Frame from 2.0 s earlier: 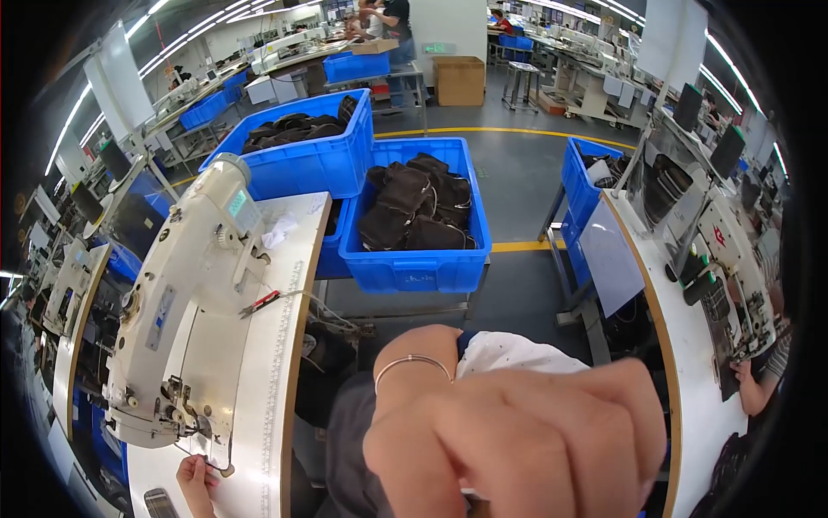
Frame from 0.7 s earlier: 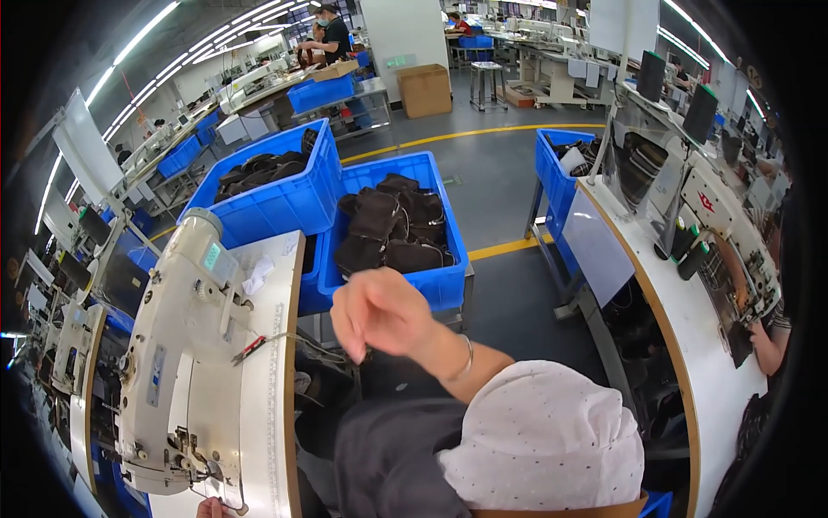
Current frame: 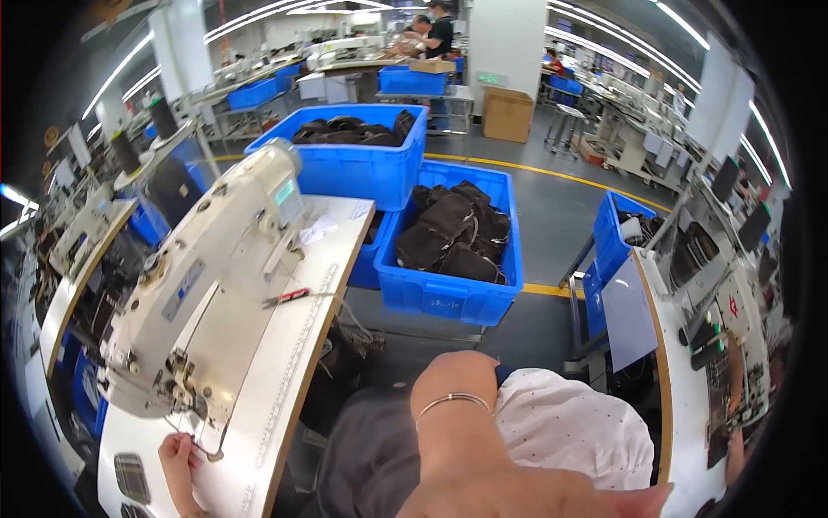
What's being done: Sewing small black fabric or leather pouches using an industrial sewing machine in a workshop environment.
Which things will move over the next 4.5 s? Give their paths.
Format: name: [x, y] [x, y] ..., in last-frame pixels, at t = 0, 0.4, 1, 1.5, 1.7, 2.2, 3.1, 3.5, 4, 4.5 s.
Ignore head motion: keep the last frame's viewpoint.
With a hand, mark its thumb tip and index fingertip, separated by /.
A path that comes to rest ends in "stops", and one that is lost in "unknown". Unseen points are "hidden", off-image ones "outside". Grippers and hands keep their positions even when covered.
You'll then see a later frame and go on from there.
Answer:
plaid fabric piece: [132, 478] [132, 478] [122, 482] [124, 473] [128, 472] [122, 464] [203, 457] stops
black zippered pouch: hidden outside outside outside outside outside outside hidden [267, 507] outside
left hand: [184, 436]/[189, 438] [194, 440]/[198, 440] [148, 462]/[140, 458] [133, 480]/[133, 482] [132, 481]/[132, 488] [131, 473]/[127, 469] outside unknown
right hand: [654, 462]/outside outside [289, 502]/outside unknown

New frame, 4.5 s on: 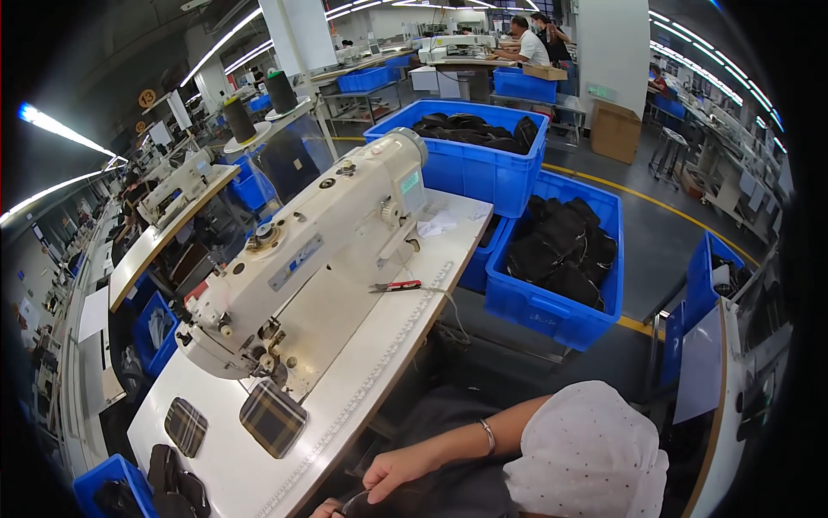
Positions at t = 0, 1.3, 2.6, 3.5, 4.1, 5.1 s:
black zippered pouch: [373, 505] [387, 503] [267, 455] [281, 437] [285, 439] [282, 429]
left hand: [341, 513]/[344, 503] [323, 501]/[336, 504] [251, 436]/[256, 433] [275, 401]/[274, 396] [280, 404]/[276, 402] [268, 389]/[262, 385]
right hand: [370, 501]/[383, 501] [385, 495]/[388, 487] [308, 419]/[292, 415] [321, 421]/[311, 416] [331, 423]/[323, 415] [320, 412]/[312, 404]

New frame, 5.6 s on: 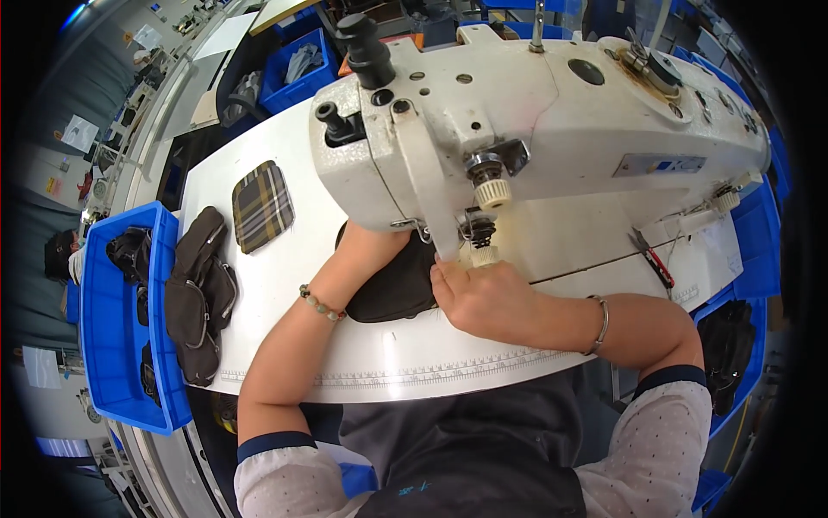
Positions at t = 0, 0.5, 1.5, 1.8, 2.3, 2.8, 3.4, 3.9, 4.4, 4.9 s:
black zippered pouch: [395, 278] [394, 275] [391, 242] [404, 270] [399, 264] [399, 263] [396, 253] [399, 251] [395, 251] [387, 251]
left hand: [410, 219]/[416, 206] [404, 210]/[409, 191] [414, 279]/[412, 272] [422, 279]/[413, 254] [419, 287]/[423, 273] [425, 287]/[429, 271] [426, 254]/[424, 244] [421, 267]/[428, 251] [422, 251]/[421, 240] [427, 242]/[412, 239]
right hand: [454, 286]/[446, 271] [451, 278]/[448, 268] [456, 270]/[464, 270] [450, 268]/[465, 270] [457, 296]/[466, 294] [464, 302]/[456, 289] [457, 265]/[460, 262] [470, 300]/[478, 299] [467, 285]/[471, 283] [467, 283]/[471, 280]

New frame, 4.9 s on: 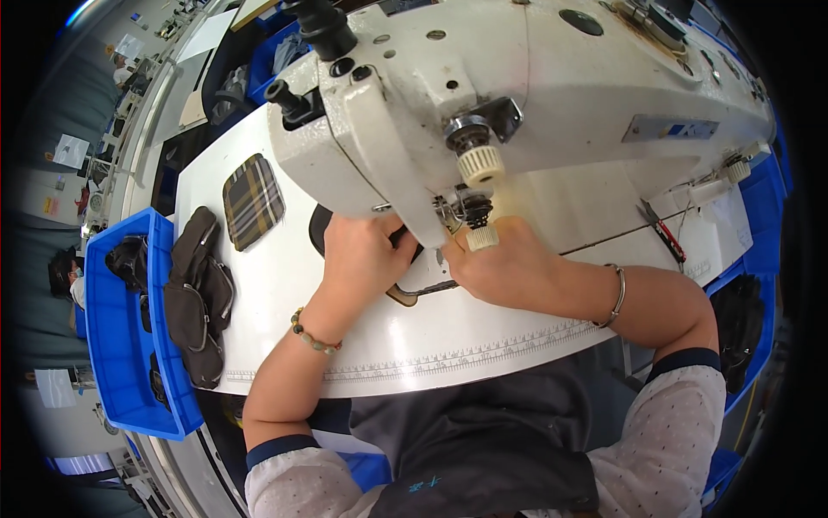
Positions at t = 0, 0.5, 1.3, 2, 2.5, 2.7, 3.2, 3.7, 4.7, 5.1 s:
black zippered pouch: [382, 237] [389, 277] [407, 287] [406, 277] [379, 251] [378, 251] [364, 232] [372, 220] [378, 228] [373, 230]
left hand: [423, 224]/[407, 223] [418, 226]/[402, 210] [425, 221]/[407, 219] [422, 268]/[415, 239] [428, 297]/[437, 265] [432, 297]/[440, 269] [421, 260]/[424, 236] [406, 256]/[413, 224] [419, 256]/[421, 225] [417, 252]/[420, 234]
right hand: [469, 265]/[472, 262] [459, 274]/[451, 260] [460, 267]/[466, 258] [453, 278]/[461, 269] [471, 310]/[472, 301] [472, 316]/[474, 305] [458, 279]/[459, 269] [463, 238]/[460, 234] [461, 254]/[462, 252] [462, 275]/[459, 267]

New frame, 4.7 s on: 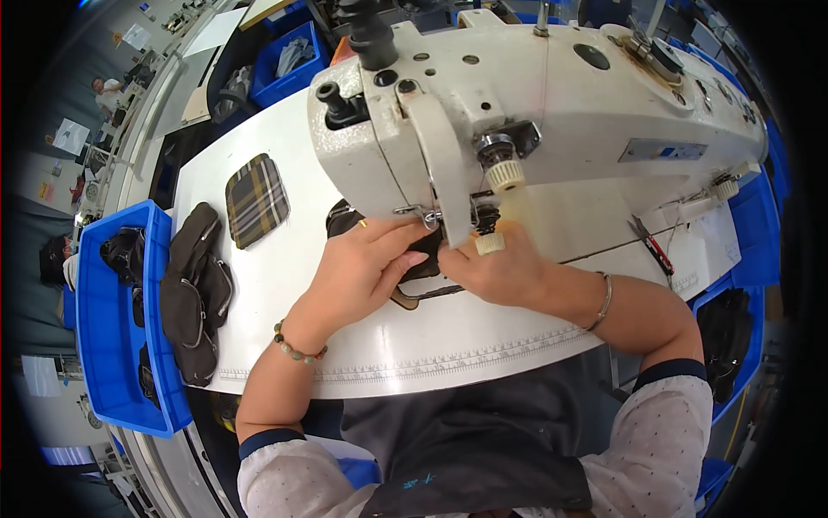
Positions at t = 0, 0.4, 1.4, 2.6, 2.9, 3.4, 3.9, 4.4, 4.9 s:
black zippered pouch: [382, 233] [375, 235] [380, 232] [368, 226] [385, 254] [393, 286] [401, 294] [412, 280] [409, 265]
left hand: [420, 261]/[424, 231] [417, 257]/[421, 240] [422, 248]/[419, 233] [419, 240]/[418, 220] [423, 237]/[412, 222] [423, 229]/[405, 219] [421, 240]/[402, 220] [425, 300]/[436, 254] [403, 297]/[418, 278]
right hand: [459, 262]/[461, 259] [459, 282]/[457, 274] [462, 282]/[445, 258] [469, 259]/[446, 237] [465, 252]/[448, 232] [467, 273]/[469, 267] [465, 295]/[459, 285] [467, 288]/[467, 279] [463, 311]/[454, 297]

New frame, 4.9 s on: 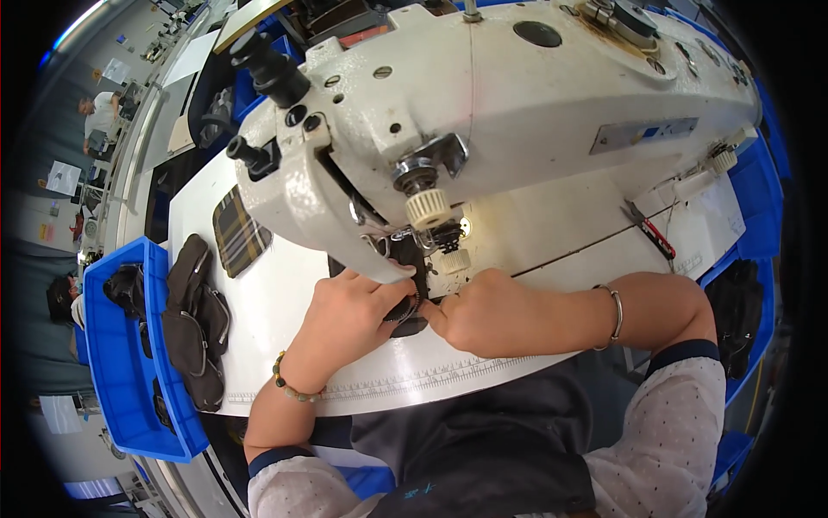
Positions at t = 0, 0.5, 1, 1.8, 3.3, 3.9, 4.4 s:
black zippered pouch: [395, 278] [396, 275] [398, 268] [400, 266] [384, 266] [347, 254] [337, 263]
left hand: [392, 311]/[404, 292] [398, 317]/[419, 292] [406, 302]/[422, 280] [383, 279]/[396, 258] [397, 300]/[415, 277] [397, 275]/[406, 254] [410, 287]/[415, 259]
right hand: [455, 319]/[445, 306] [450, 326]/[448, 312] [456, 316]/[455, 305] [448, 295]/[427, 271] [448, 305]/[449, 300] [450, 284]/[445, 278] [444, 290]/[447, 286]

